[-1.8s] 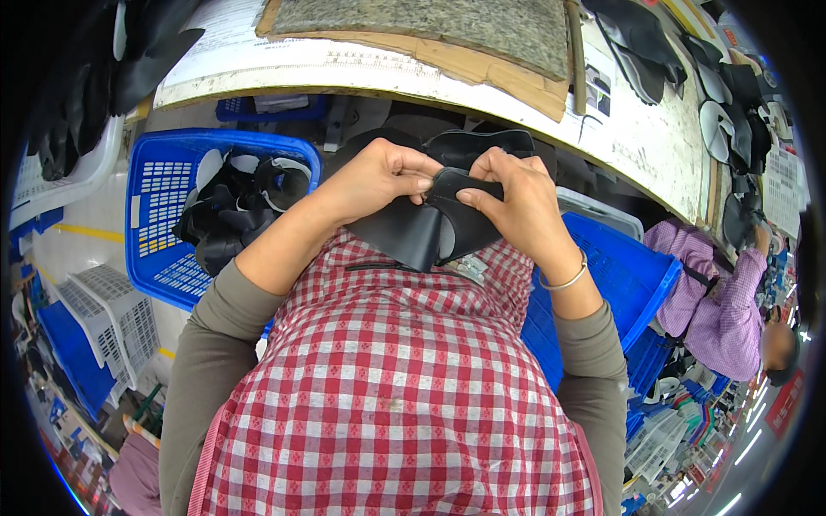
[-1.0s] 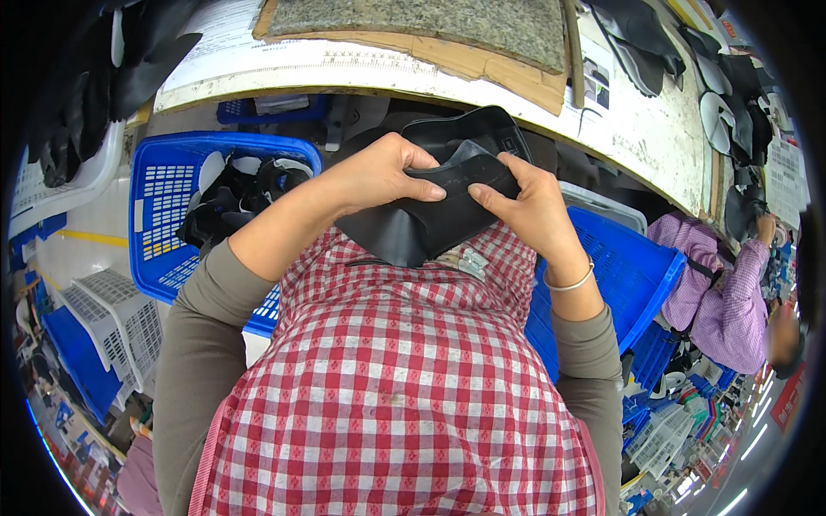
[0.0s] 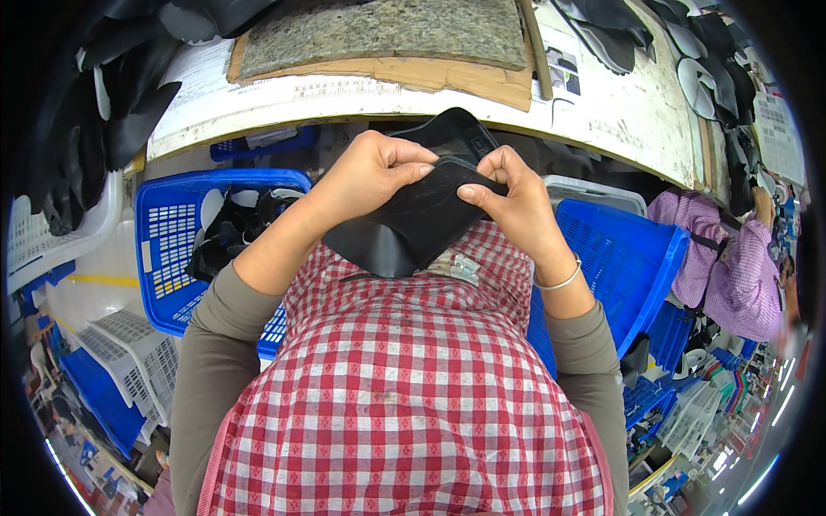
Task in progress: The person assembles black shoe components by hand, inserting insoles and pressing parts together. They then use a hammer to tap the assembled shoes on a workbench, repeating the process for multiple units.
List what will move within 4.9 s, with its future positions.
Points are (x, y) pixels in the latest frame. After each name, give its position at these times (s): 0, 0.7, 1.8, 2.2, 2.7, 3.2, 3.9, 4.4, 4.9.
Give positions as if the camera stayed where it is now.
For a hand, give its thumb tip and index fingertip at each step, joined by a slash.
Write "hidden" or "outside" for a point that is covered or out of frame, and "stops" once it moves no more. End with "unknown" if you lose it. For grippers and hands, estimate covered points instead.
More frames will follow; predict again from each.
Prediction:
black leather boot upper: (419, 200) (414, 202) outside outside outside outside stops
black leather boot upper: (604, 26) (604, 26) (604, 26) (604, 26) outside (536, 95) (568, 104) (601, 66) (562, 78)
left hand: (427, 170)/(437, 164) (423, 194)/(415, 192) (431, 95)/(451, 4) outside (421, 9)/outside (450, 98)/(475, 63) (554, 132)/(566, 100) (533, 75)/(548, 52) (498, 115)/(538, 111)
right hand: (462, 190)/(478, 177) (442, 191)/(459, 185) (451, 67)/(440, 58) (587, 73)/(579, 66) outside/(657, 2) (519, 109)/(529, 87) (607, 131)/(610, 113) (628, 172)/(600, 149) (609, 149)/(592, 168)

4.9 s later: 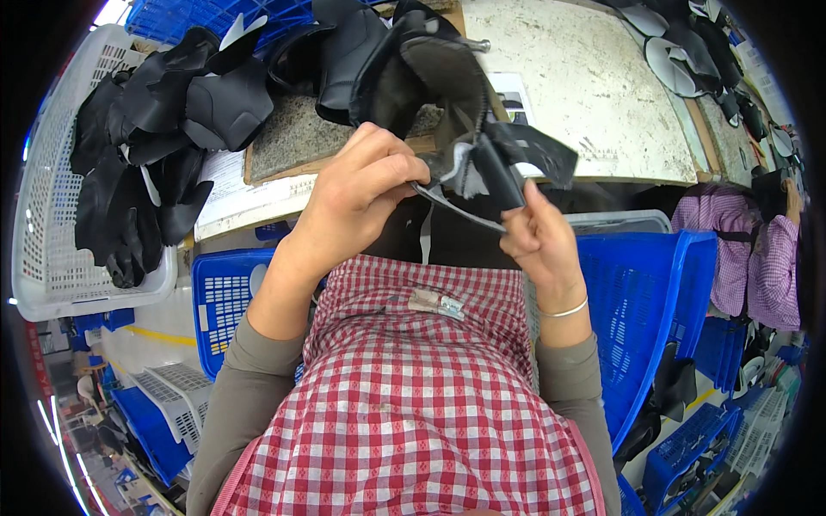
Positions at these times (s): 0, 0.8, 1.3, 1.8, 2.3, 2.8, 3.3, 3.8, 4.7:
black leather boot upper: (458, 129) (451, 142) (453, 164) (464, 152) outside (274, 164) (300, 166) (308, 131) (325, 175)
left hand: (397, 187)/(413, 175) (396, 196)/(411, 192) (416, 222)/(427, 202) (410, 212)/(429, 199) (495, 320)/(509, 290) (325, 193)/(322, 187) (331, 201)/(333, 184) (305, 179)/(300, 166) (298, 212)/(310, 215)
right hand: (552, 175)/(531, 201) (492, 175)/(469, 150) (493, 210)/(476, 189) (500, 216)/(486, 191) (544, 17)/(517, 9) (365, 153)/(350, 133) (341, 139)/(339, 143) (343, 119)/(341, 125) (355, 178)/(366, 178)

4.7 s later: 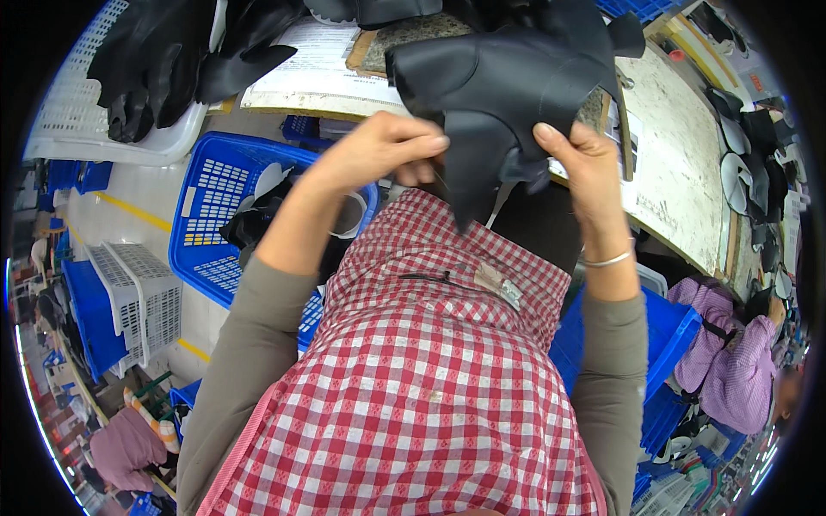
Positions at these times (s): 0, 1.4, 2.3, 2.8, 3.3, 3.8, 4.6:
black leather boot upper: (497, 110) (509, 241) (500, 239) (478, 241) (495, 267) (484, 259) (482, 242)
left hand: (425, 126)/(428, 135) (490, 261)/(506, 249) (494, 255)/(503, 243) (485, 212)/(489, 202) (490, 246)/(501, 241) (480, 240)/(490, 236) (472, 233)/(468, 211)
right hand: (532, 133)/(536, 139) (510, 268)/(522, 268) (505, 264)/(511, 261) (485, 234)/(508, 224) (505, 284)/(505, 272) (491, 265)/(495, 254) (479, 247)/(495, 224)

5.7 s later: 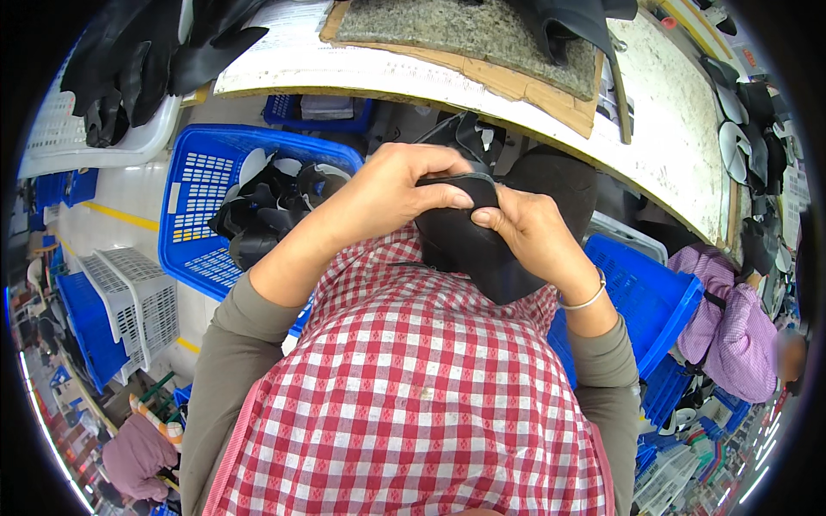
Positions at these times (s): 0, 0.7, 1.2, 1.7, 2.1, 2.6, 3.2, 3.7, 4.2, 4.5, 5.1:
black leather boot upper: (471, 219) (454, 228) (388, 219) (459, 170) (436, 179) (453, 162) (431, 151) (443, 164) (451, 181) (441, 174) (447, 169)
left hand: (467, 201)/(464, 187) (398, 98)/(407, 113) (387, 85)/(405, 82) (495, 221)/(489, 211) (466, 167)/(452, 167) (383, 277)/(408, 278) (426, 176)/(432, 167) (427, 202)/(437, 196) (428, 242)/(426, 226) (423, 213)/(433, 208) (461, 198)/(469, 185)
right hand: (473, 218)/(480, 205) (486, 211)/(494, 204) (522, 198)/(522, 175) (539, 208)/(549, 195) (501, 207)/(524, 188) (528, 165)/(536, 151) (501, 231)/(512, 207) (520, 233)/(519, 208) (518, 242)/(512, 225) (495, 259)/(493, 211) (483, 203)/(486, 194)

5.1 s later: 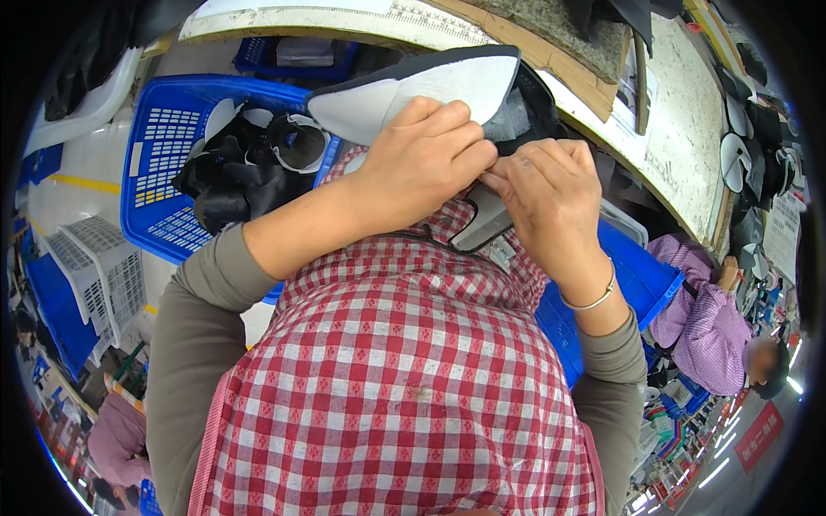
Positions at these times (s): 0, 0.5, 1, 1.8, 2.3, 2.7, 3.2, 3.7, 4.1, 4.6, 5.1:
black leather boot upper: (458, 135) (481, 157) (515, 181) (482, 141) (469, 148) (486, 150) (487, 169) (497, 145) (497, 156) (488, 165) (493, 179)
left hand: (469, 170)/(483, 157) (459, 201)/(469, 189) (462, 240)/(472, 228) (521, 209)/(542, 195) (502, 219)/(560, 179) (532, 156)/(547, 115) (511, 159)/(511, 141) (458, 96)/(462, 100) (480, 156)/(459, 155) (441, 197)/(471, 189) (477, 164)/(482, 162)
right hand: (498, 180)/(504, 172) (521, 241)/(518, 215) (543, 277)/(560, 263) (566, 216)/(576, 186) (527, 220)/(529, 198) (526, 186)/(545, 176) (489, 189)/(505, 181) (500, 182)/(517, 178) (484, 200)/(482, 197) (504, 177)/(496, 167) (518, 192)/(511, 170)

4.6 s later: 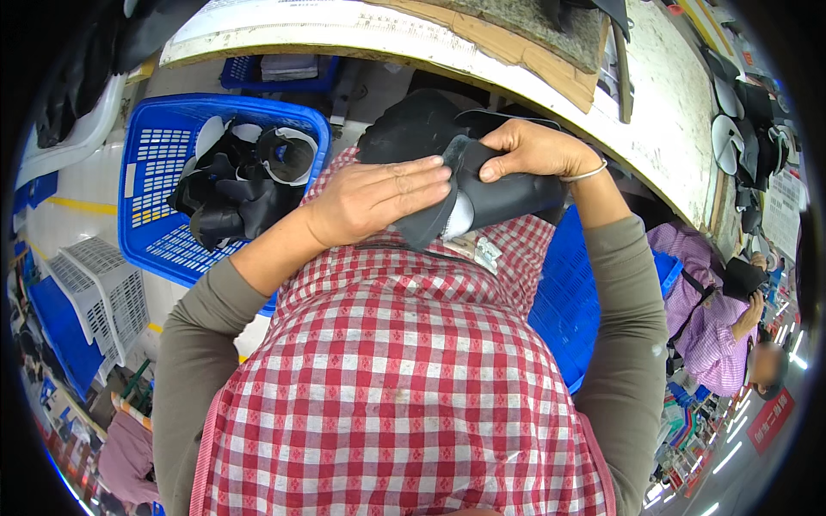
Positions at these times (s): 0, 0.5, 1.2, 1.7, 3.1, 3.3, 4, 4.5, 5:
black leather boot upper: (465, 168) (470, 182) (457, 176) (456, 177) (454, 171) (454, 171) (457, 161) (463, 165) (445, 163)
left hand: (418, 205)/(446, 194) (448, 168)/(456, 166) (459, 162)/(471, 154) (455, 163)/(467, 154) (464, 178)/(464, 167) (472, 175)/(476, 164) (472, 133)/(480, 131) (470, 146)/(487, 140) (479, 138)/(477, 137)
right hand: (483, 179)/(475, 169) (498, 193)/(490, 171) (495, 181)/(512, 167) (491, 173)/(510, 163) (492, 181)/(505, 153) (490, 177)/(511, 152) (502, 164)/(509, 159) (499, 165)/(510, 144) (479, 158)/(505, 151)

